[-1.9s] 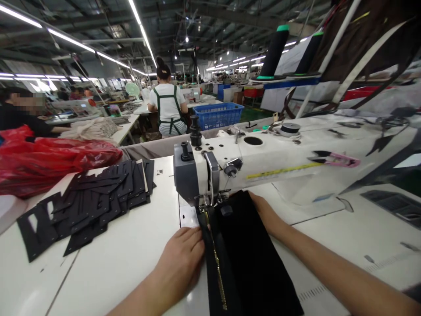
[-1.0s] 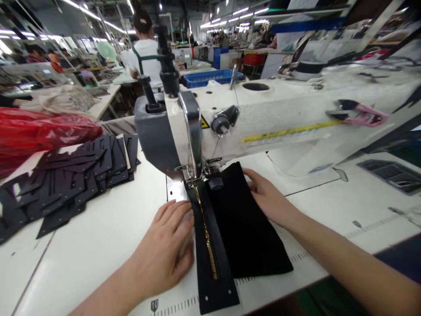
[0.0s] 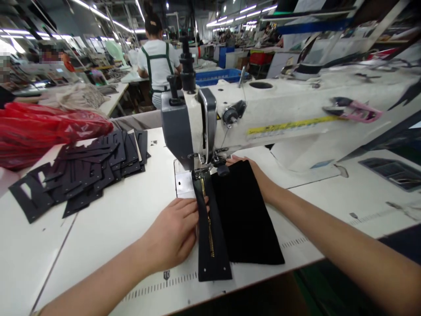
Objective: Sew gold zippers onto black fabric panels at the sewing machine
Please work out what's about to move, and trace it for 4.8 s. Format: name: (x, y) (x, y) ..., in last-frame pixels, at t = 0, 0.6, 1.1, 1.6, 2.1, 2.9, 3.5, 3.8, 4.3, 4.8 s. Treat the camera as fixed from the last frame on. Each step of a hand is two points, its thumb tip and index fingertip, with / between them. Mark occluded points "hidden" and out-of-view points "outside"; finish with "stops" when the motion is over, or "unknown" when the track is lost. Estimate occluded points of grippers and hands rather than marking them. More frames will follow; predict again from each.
black fabric panel with framed gold zipper: (232, 216) (233, 218) (234, 219) (236, 220) (234, 225) (232, 227) (230, 218) (225, 222) (234, 198) (232, 200)
left hand: (195, 222)/(212, 209) (194, 199)/(200, 198) (196, 199)/(199, 203) (195, 198)/(199, 197) (193, 195)/(201, 186) (197, 198)/(203, 189) (194, 192)/(200, 185) (195, 198)/(202, 192) (199, 206)/(205, 199) (198, 207)/(205, 200)
right hand: (229, 174)/(224, 168) (237, 168)/(231, 160) (243, 166)/(234, 170) (232, 167)/(231, 166) (212, 193)/(203, 184) (212, 193)/(203, 184) (211, 188)/(201, 180) (212, 200)/(203, 196) (216, 233)/(209, 223) (211, 257)/(208, 228)

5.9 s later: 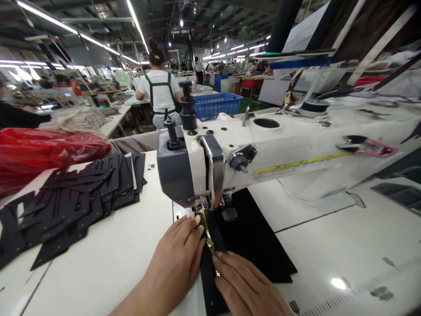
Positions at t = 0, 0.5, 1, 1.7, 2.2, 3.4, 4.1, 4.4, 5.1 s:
black fabric panel with framed gold zipper: (239, 239) (237, 233) (237, 234) (236, 234) (238, 235) (233, 220) (235, 223) (236, 231) (241, 221)
left hand: (203, 240)/(209, 230) (200, 233)/(207, 224) (192, 249)/(197, 239) (188, 226)/(195, 223) (195, 232)/(202, 225) (191, 231)/(199, 228) (197, 253)/(206, 236) (197, 261)/(209, 243) (207, 251)/(210, 247)
right hand: (225, 304)/(213, 284) (213, 295)/(210, 271) (224, 290)/(208, 270) (227, 286)/(208, 274) (227, 293)/(209, 279) (208, 227)/(205, 220) (218, 264)/(208, 252) (213, 296)/(209, 274) (216, 245)/(207, 223)

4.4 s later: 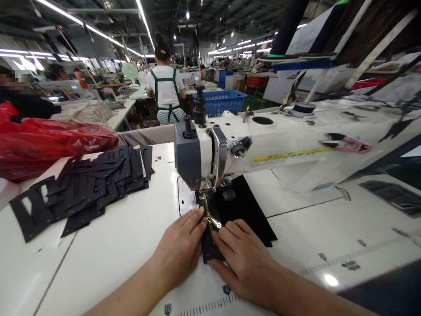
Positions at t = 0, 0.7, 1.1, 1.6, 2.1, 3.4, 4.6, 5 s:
black fabric panel with framed gold zipper: (234, 212) (238, 205) (233, 209) (229, 206) (221, 214) (228, 202) (214, 198) (207, 202)
left hand: (200, 235)/(210, 222) (208, 227)/(211, 225) (207, 221)/(209, 222) (203, 210)/(205, 213) (201, 210)/(204, 214) (201, 221)/(210, 214) (200, 214)/(207, 210) (200, 206)/(201, 214)
right hand: (212, 259)/(210, 245) (216, 223)/(208, 207) (216, 214)/(206, 202) (213, 205)/(203, 199) (214, 202)/(208, 201) (212, 232)/(203, 216) (217, 207)/(204, 204) (212, 204)/(202, 205)

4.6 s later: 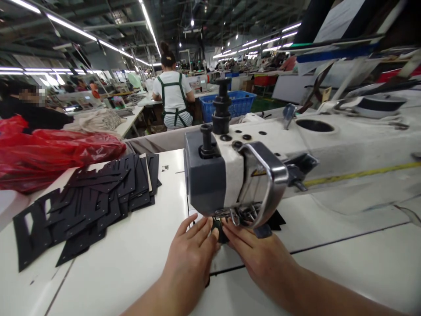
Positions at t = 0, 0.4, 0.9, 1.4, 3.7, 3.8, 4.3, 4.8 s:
black fabric panel with framed gold zipper: (234, 221) (224, 225) (229, 217) (227, 222) (279, 260) (268, 267) (269, 280) (265, 278)
left hand: (216, 242)/(225, 237) (217, 232)/(218, 242) (214, 228)/(217, 234) (213, 225)/(215, 233) (219, 247)/(220, 233) (214, 241)/(218, 233) (216, 240)/(222, 234) (217, 241)/(222, 232)
right hand: (239, 236)/(221, 228) (231, 228)/(217, 227) stops

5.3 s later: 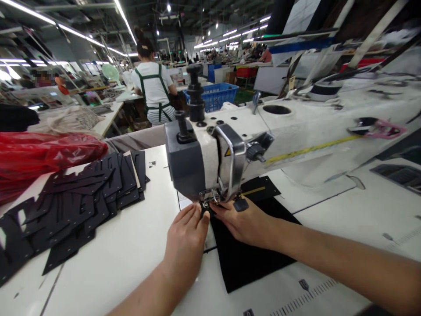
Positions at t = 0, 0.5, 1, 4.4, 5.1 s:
black fabric panel with framed gold zipper: (247, 248) (244, 241) (244, 240) hidden hidden
black fabric panel with gold zipper: hidden hidden hidden outside (274, 273)
left hand: (205, 223)/(211, 214) (202, 217)/(210, 211) (204, 213)/(208, 213) unknown
right hand: (222, 213)/(213, 214) (219, 210)/(215, 214) (217, 207)/(213, 211) outside outside

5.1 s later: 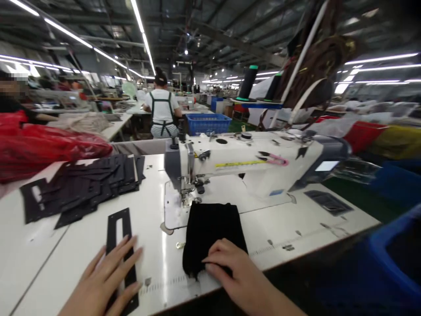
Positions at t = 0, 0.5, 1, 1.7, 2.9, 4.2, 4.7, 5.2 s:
black fabric panel with gold zipper: (214, 233) (218, 245) (225, 247) (229, 263) (215, 239) (209, 240) (207, 240) (212, 241)
black slotted zipper frame piece: hidden (119, 260) (119, 260) (119, 260) (119, 260) (119, 260) (140, 281) (170, 272)
right hand: (207, 265)/(206, 274) (233, 243)/(228, 238) (234, 236)/(224, 236) (237, 216)/(237, 218) (216, 194)/(220, 198) (189, 238)/(186, 214) (190, 228)/(183, 214) (194, 232)/(186, 216)

